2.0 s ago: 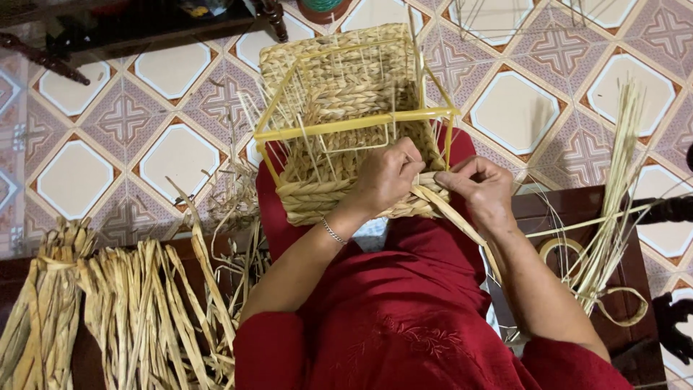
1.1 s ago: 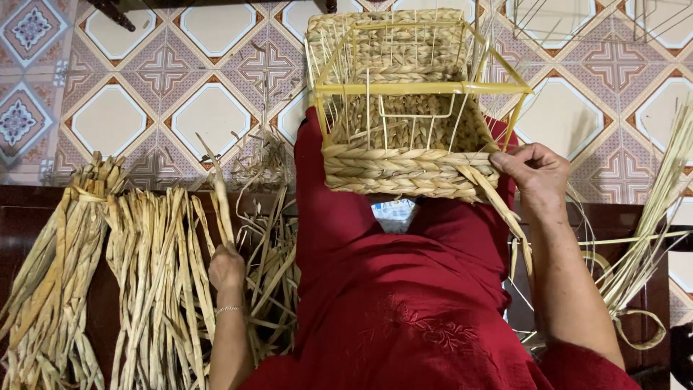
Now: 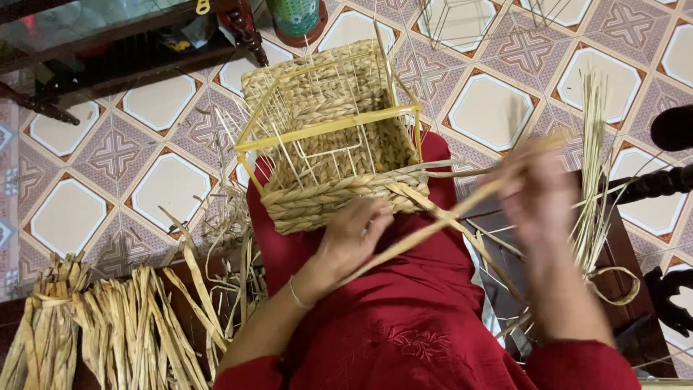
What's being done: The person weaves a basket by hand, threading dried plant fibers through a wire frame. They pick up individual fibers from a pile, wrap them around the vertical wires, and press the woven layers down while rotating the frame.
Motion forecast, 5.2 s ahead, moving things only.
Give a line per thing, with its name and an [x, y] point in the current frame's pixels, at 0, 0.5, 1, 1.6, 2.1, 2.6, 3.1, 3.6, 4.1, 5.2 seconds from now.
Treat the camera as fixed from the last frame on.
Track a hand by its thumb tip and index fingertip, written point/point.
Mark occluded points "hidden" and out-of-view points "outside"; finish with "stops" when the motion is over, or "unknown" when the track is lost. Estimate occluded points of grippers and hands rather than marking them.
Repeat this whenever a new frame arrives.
long dried fiber strand: [449, 218] [562, 146] [487, 167] [468, 163] [474, 174] [516, 240] [341, 115] [483, 160] [542, 192] [394, 280]
left hand: [389, 219]/[386, 209] [395, 184]/[393, 177] [395, 190]/[384, 191] [394, 164]/[390, 141] [413, 177]/[421, 157] [414, 171]/[411, 166] [433, 165]/[416, 163] [426, 159]/[410, 171] [443, 196]/[441, 164] [418, 190]/[418, 179]
right hand: [540, 144]/[521, 152] [486, 148]/[488, 148] [401, 177]/[417, 169] [432, 218]/[443, 203] [446, 148]/[440, 132] [421, 142]/[417, 140] [462, 149]/[448, 143] [520, 132]/[503, 144] [614, 164]/[556, 181] [434, 153]/[432, 152]

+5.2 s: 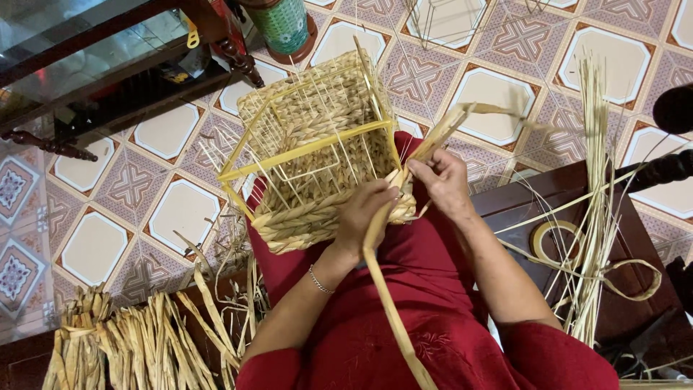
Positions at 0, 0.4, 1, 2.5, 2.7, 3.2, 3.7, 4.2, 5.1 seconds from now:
long dried fiber strand: [384, 292] [389, 290] [386, 293] [448, 284] [472, 273] [474, 257] [239, 144] [230, 177] [250, 245]
left hand: [398, 201]/[396, 191] [372, 214]/[395, 169] [378, 171]/[370, 145] [356, 193]/[357, 190] [382, 173]/[371, 182] [371, 190]/[376, 193] [374, 191]/[375, 181] [331, 194]/[338, 186] [338, 245]/[360, 230]
right hand: [414, 163]/[412, 161] [403, 162]/[408, 150] [394, 175]/[390, 174] [394, 193]/[384, 182] [397, 190]/[393, 180] [397, 187]/[388, 166] [391, 195]/[378, 178] [386, 178]/[393, 182] [375, 168]/[376, 160]

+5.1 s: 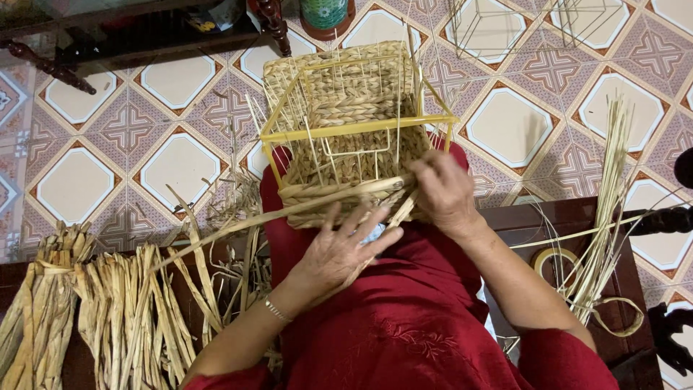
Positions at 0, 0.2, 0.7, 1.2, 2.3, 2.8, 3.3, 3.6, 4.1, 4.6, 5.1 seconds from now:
partly woven wire-frame basket: [355, 143] [355, 142] [361, 141] [361, 145] [364, 140] [365, 138] [366, 140] [365, 142] [368, 143] [372, 141] [373, 136]
long dried fiber strand: [276, 216] [282, 220] [270, 204] [274, 228] [256, 255] [257, 248] [281, 196] [248, 207] [289, 240] [328, 249] [340, 232]
left hand: [369, 232]/[397, 221] [369, 211]/[380, 206] [388, 183]/[392, 170] [405, 170]/[396, 176] [332, 198]/[328, 191] [355, 269]/[341, 230] [279, 175]/[287, 173] [380, 217]/[382, 208] [394, 192]/[389, 202] [351, 185]/[344, 181] [359, 244]/[345, 198]
right hand: [416, 163]/[420, 156] [415, 180]/[409, 166] [418, 183]/[416, 172] [419, 185]/[417, 178] [408, 171]/[416, 177] [399, 172]/[393, 164] [398, 192]/[397, 173] [403, 184]/[405, 171] [402, 181]/[400, 170] [391, 187]/[393, 182] [394, 160]/[408, 149]

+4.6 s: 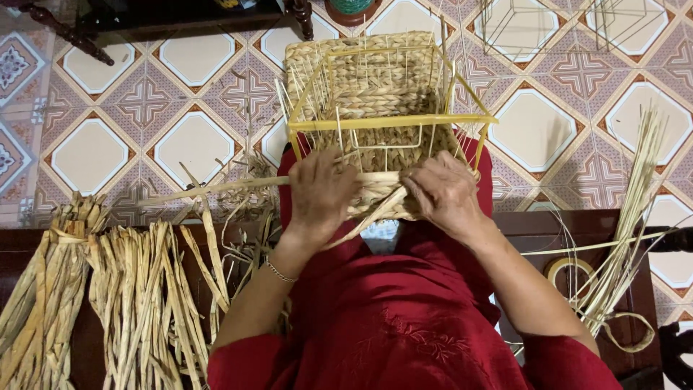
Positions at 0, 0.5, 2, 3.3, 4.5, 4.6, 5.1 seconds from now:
partly woven wire-frame basket: [386, 136] [387, 131] [386, 137] [379, 139] [401, 132] [401, 130] [405, 127]
long dried fiber strand: [336, 243] [348, 226] [377, 102] [425, 153] [290, 193] [263, 193] [301, 196]
left hand: [362, 180]/[355, 176] [367, 240]/[355, 193] [376, 166]/[383, 145] [367, 192]/[364, 172] [284, 187]/[296, 186] [233, 183]/[260, 180] [296, 187]/[302, 184]
right hand: [403, 184]/[405, 179] [407, 156]/[422, 146] [406, 167]/[420, 154] [461, 170]/[459, 168] [483, 158]/[486, 160] [480, 157]/[501, 147] [392, 183]/[383, 162]

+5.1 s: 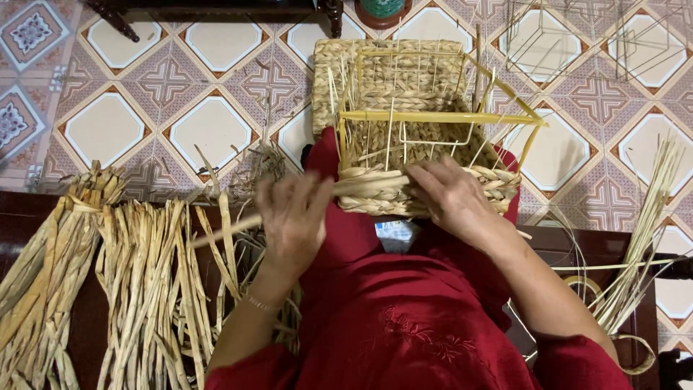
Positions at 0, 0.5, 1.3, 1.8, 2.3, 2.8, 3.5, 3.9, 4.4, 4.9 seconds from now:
partly woven wire-frame basket: [433, 134] [428, 139] [432, 134] [433, 134] [434, 139] [435, 138] [437, 136] [444, 135] [449, 135] [436, 133]
long dried fiber strand: [325, 193] [304, 217] [336, 240] [320, 192] [295, 186] [365, 170] [333, 129] [306, 201] [294, 173] [317, 180]
left hand: [321, 183]/[327, 181] [404, 171]/[395, 185] [354, 186]/[352, 179] [335, 184]/[339, 188] [395, 159]/[390, 157] [391, 175]/[387, 160] [372, 172]/[374, 156] [350, 184]/[349, 185] [233, 175]/[231, 173] [237, 198]/[227, 197]
right hand: [415, 188]/[408, 166] [420, 180]/[418, 171] [407, 168]/[412, 167] [398, 175]/[393, 161] [406, 177]/[408, 173] [403, 166]/[404, 162] [402, 175]/[399, 172] [402, 168]/[409, 171] [425, 154]/[432, 155] [451, 165]/[460, 164]

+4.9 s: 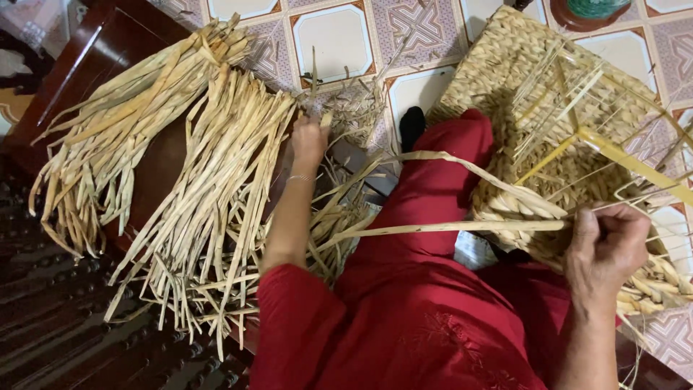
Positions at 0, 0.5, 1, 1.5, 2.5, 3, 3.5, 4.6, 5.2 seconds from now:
partly woven wire-frame basket: [596, 179] [625, 194] [635, 196] [621, 193] [626, 195] [622, 193] [632, 197] [621, 194] [619, 197]
long dried fiber strand: [433, 155] [444, 164] [452, 171] [432, 186] [476, 191] [425, 189] [443, 186] [435, 198] [436, 197]
short dried fiber strand: [322, 121] [365, 121] [420, 245] [444, 248] [486, 138] [426, 162] [428, 147] [482, 91] [611, 146]
left hand: [330, 127]/[321, 122] [376, 119]/[374, 112] [541, 216]/[548, 208] [498, 227]/[538, 198] [522, 211]/[523, 210] [469, 173]/[466, 173] [446, 212]/[464, 199] [507, 159]/[531, 149] [491, 165]/[497, 155]
right hand: [590, 219]/[601, 222] [573, 208]/[587, 209] [559, 225]/[571, 233] [551, 195]/[573, 194] [538, 189]/[534, 193] [530, 184]/[531, 192] [528, 178]/[535, 170] [488, 183]/[519, 172] [541, 186]/[547, 174]

